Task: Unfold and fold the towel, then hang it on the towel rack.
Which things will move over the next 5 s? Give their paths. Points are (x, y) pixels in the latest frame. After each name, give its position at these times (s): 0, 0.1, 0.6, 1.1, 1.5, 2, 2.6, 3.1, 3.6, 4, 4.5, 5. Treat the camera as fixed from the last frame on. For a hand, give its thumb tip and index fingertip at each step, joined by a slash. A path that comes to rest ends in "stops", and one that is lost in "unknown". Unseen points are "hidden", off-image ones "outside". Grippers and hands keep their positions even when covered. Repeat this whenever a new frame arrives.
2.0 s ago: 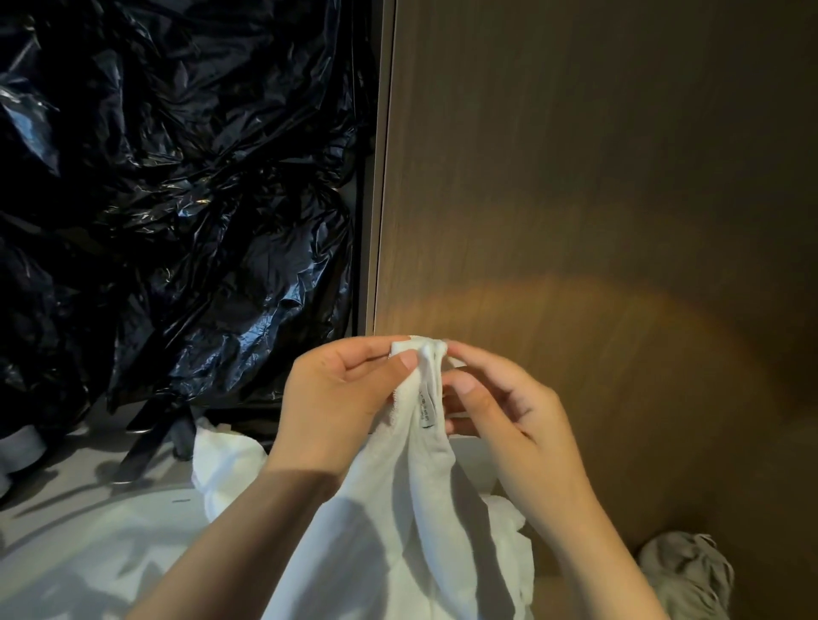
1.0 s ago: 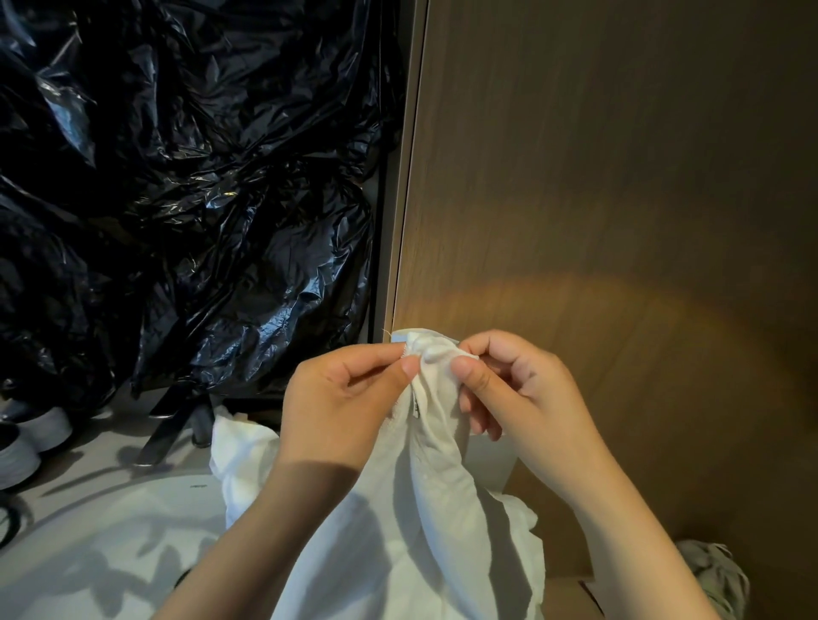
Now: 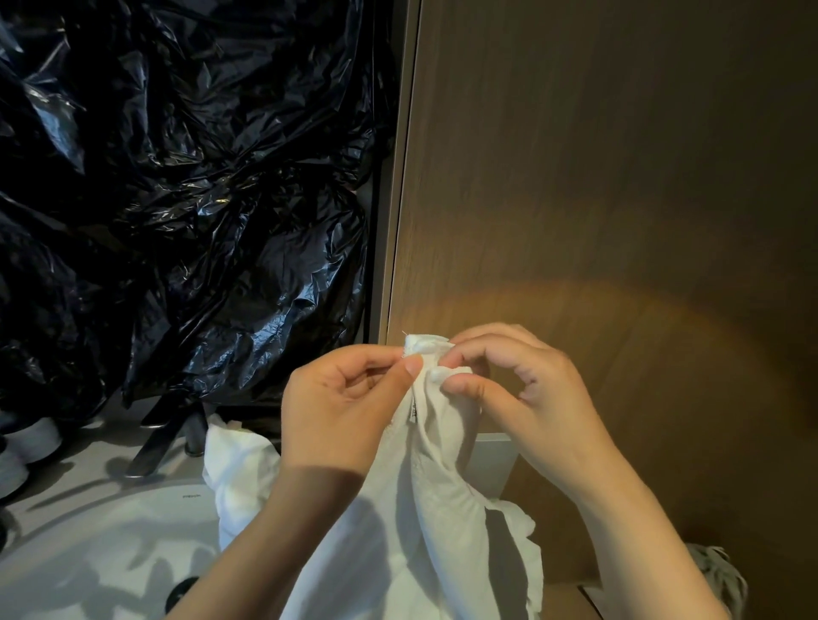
white hand towel: (422, 511) (422, 512) (436, 514) (401, 458) (422, 384) (430, 419) (398, 527) (384, 542) (376, 571) (379, 581) (375, 619) outside
left hand: (415, 361)/(416, 352) (419, 364)/(417, 355) (446, 380)/(447, 368) (392, 280)/(392, 276) (336, 188)/(350, 196) (337, 235)/(353, 241) (327, 359)/(329, 365) (340, 464)/(350, 464) (346, 561)/(350, 526) (353, 598)/(366, 592) outside/(335, 616) outside
right hand: (443, 371)/(436, 373) (443, 371)/(446, 379) (454, 361)/(461, 368) (489, 323)/(490, 333) (488, 253)/(510, 282) (494, 218)/(514, 259) (443, 404)/(455, 359) (389, 534)/(403, 498) (389, 512)/(404, 533) (395, 493)/(403, 508) (417, 561)/(418, 536) outside

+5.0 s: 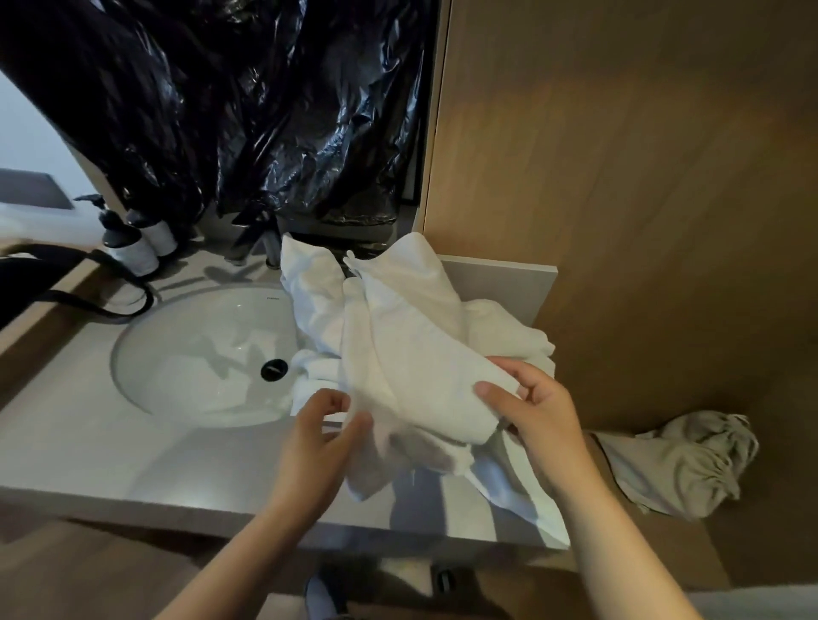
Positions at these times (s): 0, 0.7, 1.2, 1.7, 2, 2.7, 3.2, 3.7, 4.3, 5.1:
white hand towel: (412, 364) (401, 364) (421, 371) (416, 384) (385, 398) (382, 387) (387, 389) (392, 396) (395, 387) (401, 382)
left hand: (366, 408)/(361, 405) (346, 393)/(360, 392) (326, 391)/(327, 392) (348, 461)/(349, 457) (332, 432)/(349, 431) (328, 420)/(315, 418) (334, 447)/(325, 441) (320, 449)/(324, 475) (327, 413)/(325, 423) (342, 470)/(337, 478)
right hand: (477, 384)/(476, 362) (437, 426)/(453, 390) (527, 390)/(525, 382) (550, 390)/(537, 362) (441, 403)/(420, 375) (446, 413)/(448, 404) (437, 418)/(438, 425) (433, 421)/(437, 425) (449, 411)/(481, 389) (373, 475)/(368, 483)

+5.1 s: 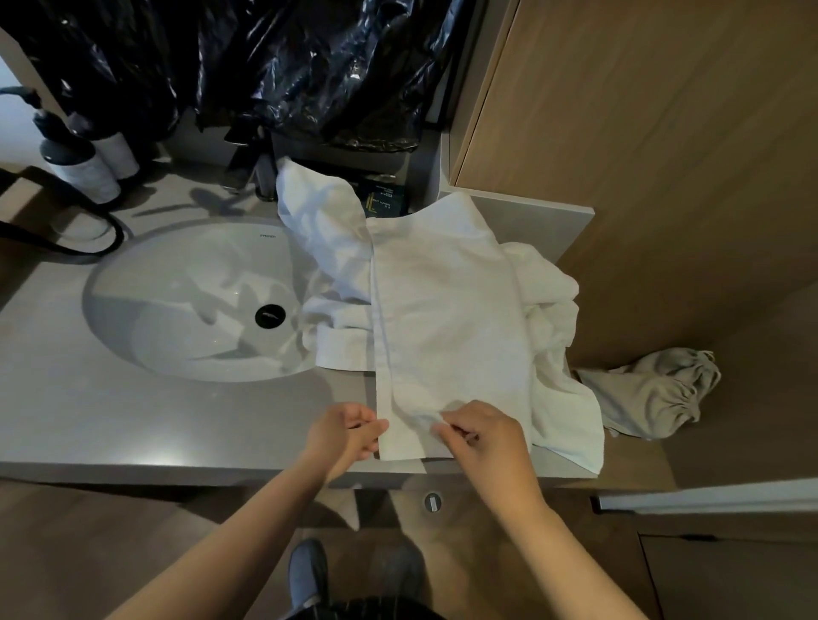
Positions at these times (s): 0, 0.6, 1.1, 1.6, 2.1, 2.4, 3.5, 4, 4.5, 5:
white hand towel: (447, 330) (446, 328) (449, 328) (457, 338) (535, 277) (598, 103) (643, 125) (627, 168) (623, 170) (601, 178)
left hand: (385, 421)/(380, 429) (383, 415)/(389, 430) (384, 395)/(394, 411) (404, 424)/(414, 428) (411, 210)/(408, 250) outside outside outside outside outside
right hand: (430, 425)/(428, 434) (443, 446)/(440, 422) (486, 445)/(488, 406) (514, 441)/(508, 398) (654, 278)/(690, 262) outside outside outside/(817, 9) outside (809, 60)/(799, 53)

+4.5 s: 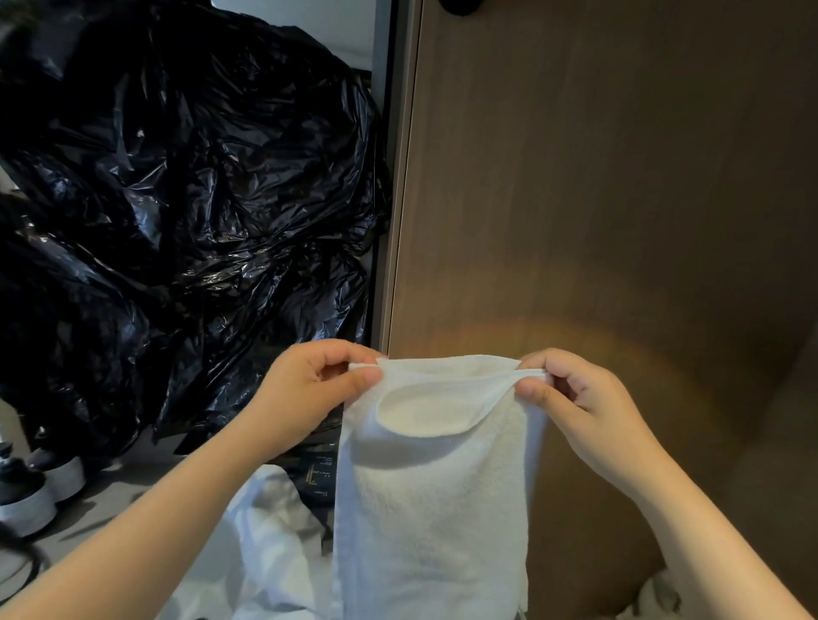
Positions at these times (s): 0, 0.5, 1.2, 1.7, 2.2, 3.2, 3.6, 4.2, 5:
white hand towel: (437, 492) (425, 499) (432, 540) (409, 574) (440, 536) (456, 470) (472, 451) (482, 485) (457, 506)
left hand: (375, 367)/(381, 370) (373, 358)/(378, 361) (378, 420)/(377, 415) (366, 421)/(371, 418) (351, 386)/(347, 377) (357, 314)/(335, 301) (337, 264)/(326, 280) (352, 303)/(336, 308) (457, 354)/(465, 356)
right hand: (517, 378)/(512, 385) (516, 413)/(511, 407) (523, 449)/(513, 429) (520, 568)/(524, 559) (596, 433)/(599, 447) (658, 352)/(657, 352) (687, 308)/(698, 291) (673, 339)/(681, 327) (504, 356)/(492, 336)

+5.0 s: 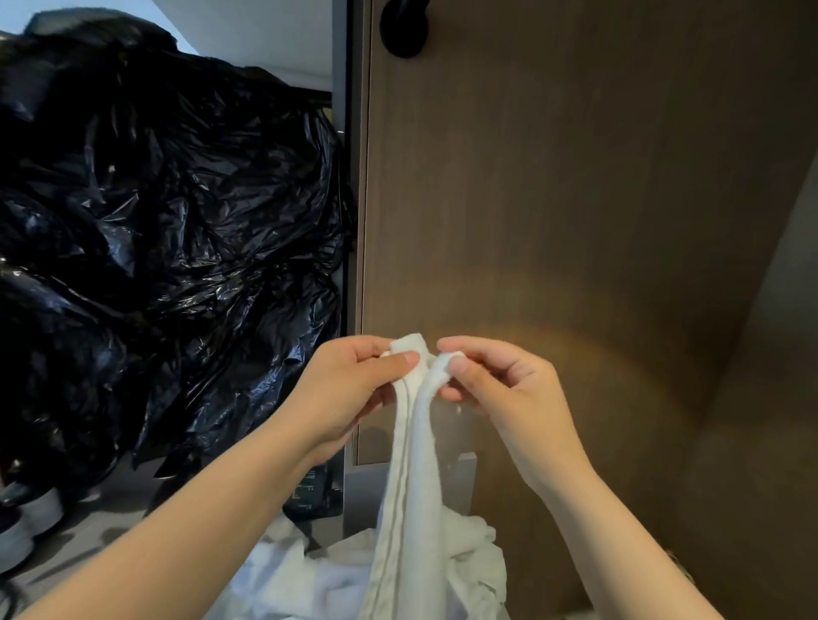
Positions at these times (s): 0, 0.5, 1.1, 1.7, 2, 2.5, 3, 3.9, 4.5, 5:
white hand towel: (414, 492) (401, 498) (413, 498) (396, 479) (401, 476) (423, 466) (447, 473) (428, 456) outside outside
left hand: (412, 358)/(420, 360) (417, 367)/(425, 360) (399, 369)/(405, 354) (338, 311)/(343, 310) (354, 304)/(359, 328) (338, 303)/(338, 346) (365, 388)/(363, 410) (381, 312)/(397, 318) outside outside
right hand: (449, 357)/(438, 341) (430, 356)/(434, 365) (424, 365)/(432, 369) (475, 331)/(493, 343) (488, 334)/(526, 291) (493, 318)/(501, 324) (511, 299)/(517, 316) (551, 386)/(547, 365) outside outside

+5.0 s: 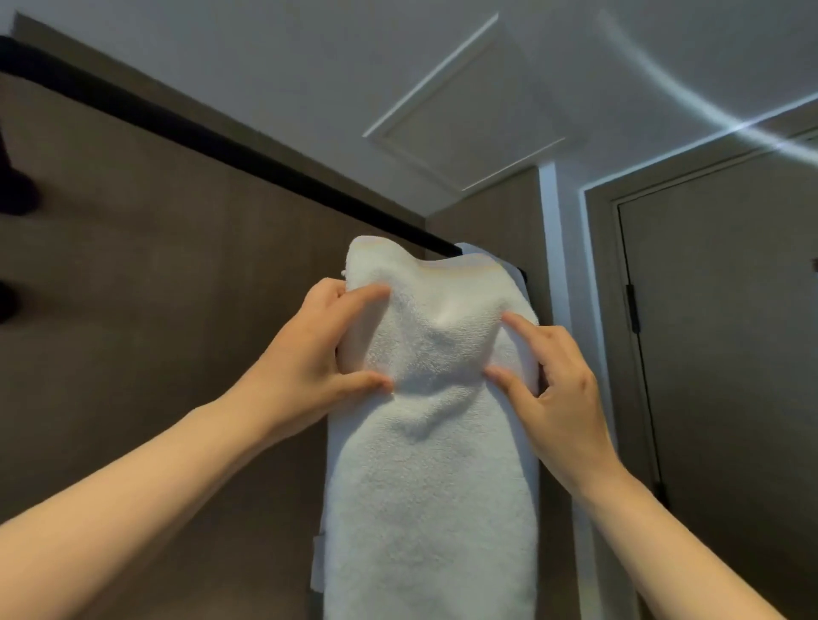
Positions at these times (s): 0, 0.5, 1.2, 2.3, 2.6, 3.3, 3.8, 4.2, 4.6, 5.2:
white hand towel: (432, 441) (433, 345) (407, 292) (429, 303) (430, 302) (425, 280) (428, 275) (437, 285) (443, 286) (433, 278)
left hand: (395, 384)/(395, 287) (409, 269)/(415, 204) (400, 188)/(391, 176) (417, 238)/(402, 248) (413, 259)/(403, 260) (398, 231)/(371, 250) (423, 277)/(396, 271) (388, 273)/(395, 287) (404, 314)/(401, 308) (396, 294)/(387, 305)
right hand: (486, 370)/(505, 311) (483, 275)/(502, 233) (452, 228)/(449, 222) (478, 270)/(473, 263) (475, 280)/(467, 305) (468, 246)/(479, 273) (459, 242)/(453, 246) (465, 288)/(450, 291) (458, 310)/(459, 304) (457, 291)/(461, 301)

